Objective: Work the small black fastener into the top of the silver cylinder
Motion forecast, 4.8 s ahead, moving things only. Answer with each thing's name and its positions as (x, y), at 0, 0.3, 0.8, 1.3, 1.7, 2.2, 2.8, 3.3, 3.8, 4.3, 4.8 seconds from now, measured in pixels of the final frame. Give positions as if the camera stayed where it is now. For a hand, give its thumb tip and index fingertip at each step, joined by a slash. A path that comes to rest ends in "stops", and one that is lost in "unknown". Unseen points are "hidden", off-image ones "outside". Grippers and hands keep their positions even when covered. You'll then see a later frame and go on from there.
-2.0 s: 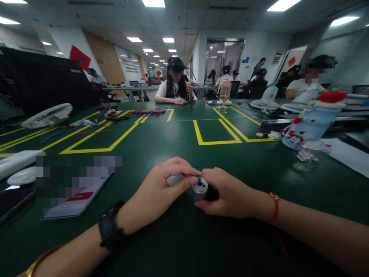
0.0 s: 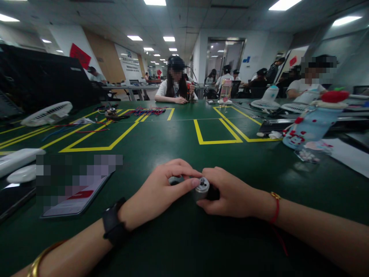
small black metal fastener: (202, 182) (201, 180) (188, 179) (187, 193) (186, 193) (185, 195) (185, 195) (201, 173) (200, 179) stops
left hand: (198, 180)/(205, 179) (199, 177)/(203, 179) (187, 177)/(190, 180) (186, 192)/(190, 193) (185, 193)/(190, 194) (165, 157)/(168, 152) (182, 201)/(188, 190) (194, 172)/(200, 170) (194, 178)/(207, 178) (173, 164)/(181, 163) (175, 165)/(184, 165)

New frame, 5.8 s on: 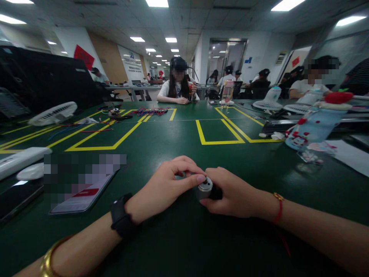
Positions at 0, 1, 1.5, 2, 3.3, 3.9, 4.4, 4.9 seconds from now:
small black metal fastener: (205, 179) (192, 180) (192, 187) (191, 193) (191, 194) (205, 177) (205, 181) (204, 181)
left hand: (204, 178)/(207, 180) (190, 178)/(193, 181) (191, 185)/(194, 189) (190, 191)/(195, 193) (191, 196)/(193, 192) (202, 177)/(209, 175) (197, 179)/(212, 179) (187, 167)/(198, 169)

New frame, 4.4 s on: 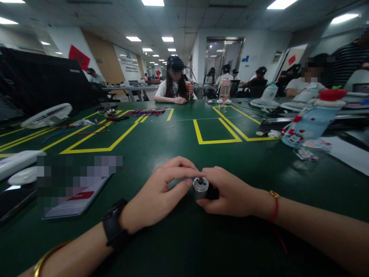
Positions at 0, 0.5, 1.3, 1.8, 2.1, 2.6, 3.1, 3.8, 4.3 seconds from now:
small black metal fastener: (200, 181) (200, 181) (200, 181) (201, 181) (202, 180) (198, 176) (191, 178) (187, 192) (185, 194)
left hand: (191, 179)/(207, 179) (182, 167)/(193, 169) (178, 165)/(185, 164) (197, 179)/(203, 179) (198, 179)/(202, 181) (194, 174)/(198, 176) (188, 176)/(191, 179) (185, 192)/(189, 193) (176, 164)/(181, 165)

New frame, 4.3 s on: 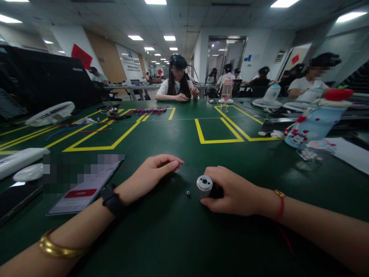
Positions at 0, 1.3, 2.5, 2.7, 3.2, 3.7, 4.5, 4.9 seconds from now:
small black metal fastener: (188, 193) (188, 193) (193, 177) (197, 171) (202, 178) stops
left hand: (179, 163)/(184, 164) (179, 189)/(182, 185) (192, 176)/(195, 178) (195, 172)/(198, 173) (198, 176)/(204, 177) (195, 174)/(203, 175) (177, 157)/(180, 156) (177, 157)/(180, 156)

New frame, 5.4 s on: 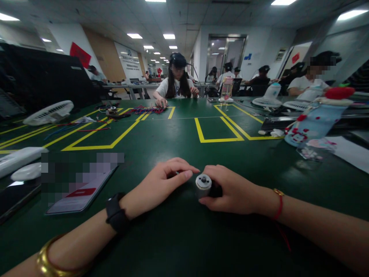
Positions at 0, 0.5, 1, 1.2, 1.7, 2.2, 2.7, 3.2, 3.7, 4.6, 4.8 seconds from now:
small black metal fastener: (203, 179) (204, 178) (205, 177) (205, 175) (192, 178) (189, 192) stops
left hand: (192, 172)/(200, 174) (200, 177)/(206, 179) (203, 176)/(207, 179) (202, 174)/(206, 177) (190, 176)/(195, 178) (189, 193)/(193, 193) (187, 177)/(189, 182) (175, 156)/(178, 158) (178, 170)/(184, 168) (187, 198)/(191, 193) (189, 200)/(192, 195)

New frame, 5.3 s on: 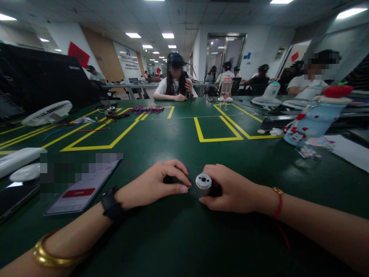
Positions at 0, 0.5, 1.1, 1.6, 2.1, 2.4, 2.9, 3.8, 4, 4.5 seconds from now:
small black metal fastener: (189, 189) (198, 169) (203, 176) (202, 179) (202, 179) (202, 179) (202, 179) (203, 176) (203, 174) (192, 176)
left hand: (188, 190)/(193, 188) (195, 171)/(201, 168) (199, 176)/(208, 174) (188, 167)/(193, 166) (179, 159)/(181, 158) (179, 160)/(182, 159) (186, 165)/(190, 165) (200, 175)/(202, 178) (199, 173)/(202, 175) (190, 175)/(192, 178)

